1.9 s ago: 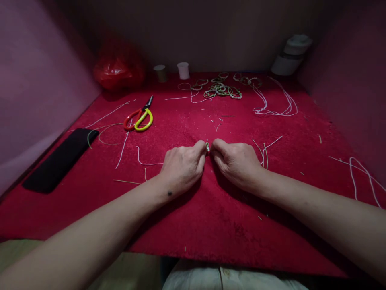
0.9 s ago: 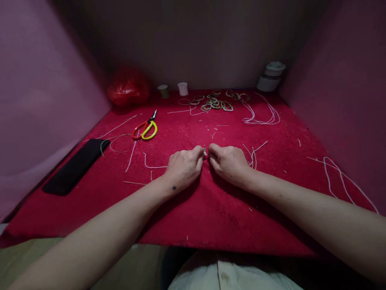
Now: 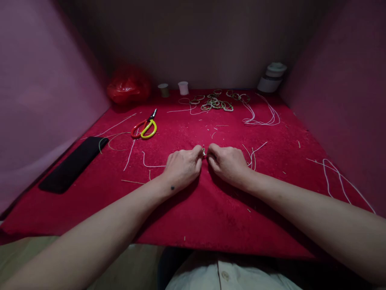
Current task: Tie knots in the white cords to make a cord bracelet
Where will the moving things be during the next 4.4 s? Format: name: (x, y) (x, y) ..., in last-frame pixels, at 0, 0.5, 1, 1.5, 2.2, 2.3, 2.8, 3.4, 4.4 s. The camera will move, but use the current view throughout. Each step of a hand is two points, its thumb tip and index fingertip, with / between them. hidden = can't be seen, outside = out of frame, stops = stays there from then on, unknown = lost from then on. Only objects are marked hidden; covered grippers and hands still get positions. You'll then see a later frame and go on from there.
knotted white cord bracelet: (204, 152) (203, 154) (204, 154) (204, 154) (208, 151) (209, 151) (209, 153) (206, 154) (217, 159)
left hand: (199, 157)/(199, 158) (198, 160)/(197, 161) (197, 159)/(197, 160) (198, 158)/(200, 152) (217, 164)/(220, 154) (219, 161)/(217, 156) (224, 167)/(218, 163) (221, 170)/(220, 171) (214, 155)/(214, 158)
right hand: (210, 156)/(210, 156) (211, 156)/(210, 157) (211, 156)/(210, 157) (217, 158)/(213, 152) (229, 151)/(221, 144) (230, 150)/(221, 143) (230, 150)/(223, 146) (227, 152)/(221, 148) (223, 155)/(224, 165)

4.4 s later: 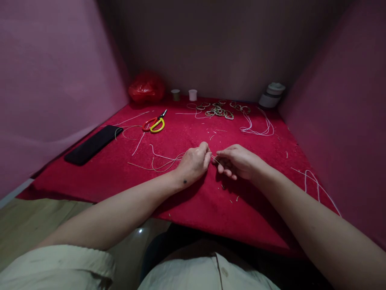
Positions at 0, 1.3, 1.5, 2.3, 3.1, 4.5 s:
left hand: (209, 153)/(209, 156) (210, 149)/(209, 153) (209, 149)/(208, 153) (202, 146)/(200, 146) (207, 152)/(208, 157) (205, 152)/(205, 164)
right hand: (216, 154)/(215, 162) (210, 156)/(204, 152) (210, 153)/(204, 154) (211, 155)/(208, 162) stops

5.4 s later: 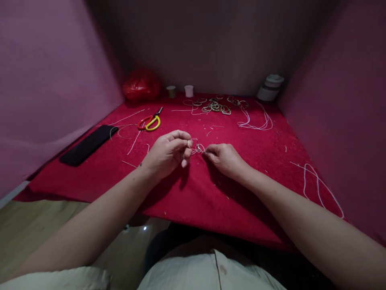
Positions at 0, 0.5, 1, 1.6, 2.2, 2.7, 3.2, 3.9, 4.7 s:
left hand: (190, 145)/(189, 138) (202, 162)/(199, 163) (173, 162)/(169, 167) (176, 184)/(167, 191) (192, 155)/(191, 158) (192, 152)/(194, 155) (195, 152)/(196, 152) (193, 154)/(195, 157) (187, 148)/(187, 155)
right hand: (205, 154)/(202, 157) (206, 155)/(202, 157) (214, 152)/(212, 155) (227, 157)/(226, 161) (199, 153)/(201, 151) (201, 152)/(201, 153) (203, 149)/(203, 152) (204, 149)/(202, 152) (199, 155)/(198, 156)

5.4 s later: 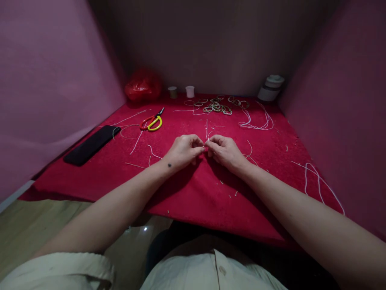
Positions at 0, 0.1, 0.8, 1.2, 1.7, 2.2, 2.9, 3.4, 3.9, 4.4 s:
left hand: (203, 149)/(203, 149) (205, 150)/(204, 148) (203, 148)/(205, 151) (203, 151)/(206, 153) (201, 150)/(205, 157) (202, 150)/(202, 158) (191, 148)/(191, 149) (193, 152)/(194, 155) (204, 150)/(198, 154) (201, 148)/(201, 150)
right hand: (205, 143)/(208, 150) (206, 143)/(208, 149) (211, 150)/(206, 140) (210, 148)/(208, 148) (212, 149)/(207, 152) (209, 152)/(208, 157) (209, 150)/(208, 155) (210, 151)/(207, 154) (207, 150)/(204, 153) (208, 148)/(202, 151)

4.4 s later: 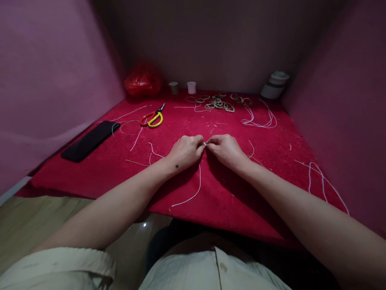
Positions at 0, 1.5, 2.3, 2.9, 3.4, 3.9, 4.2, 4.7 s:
knotted white cord bracelet: (204, 144) (204, 146) (206, 152) (208, 150) (204, 145) (206, 144) (207, 147) (203, 147)
left hand: (203, 145)/(203, 148) (200, 150)/(200, 153) (204, 157)/(203, 161) (208, 153)/(204, 157) (203, 138)/(201, 143) (205, 145)/(204, 149) (207, 148)/(206, 152) (199, 147)/(204, 146)
right hand: (210, 146)/(204, 148) (208, 146)/(205, 148) (209, 152)/(206, 152) (224, 119)/(213, 147) (210, 133)/(211, 151) (211, 149)/(207, 140) (210, 147)/(209, 148) (211, 147)/(208, 151)

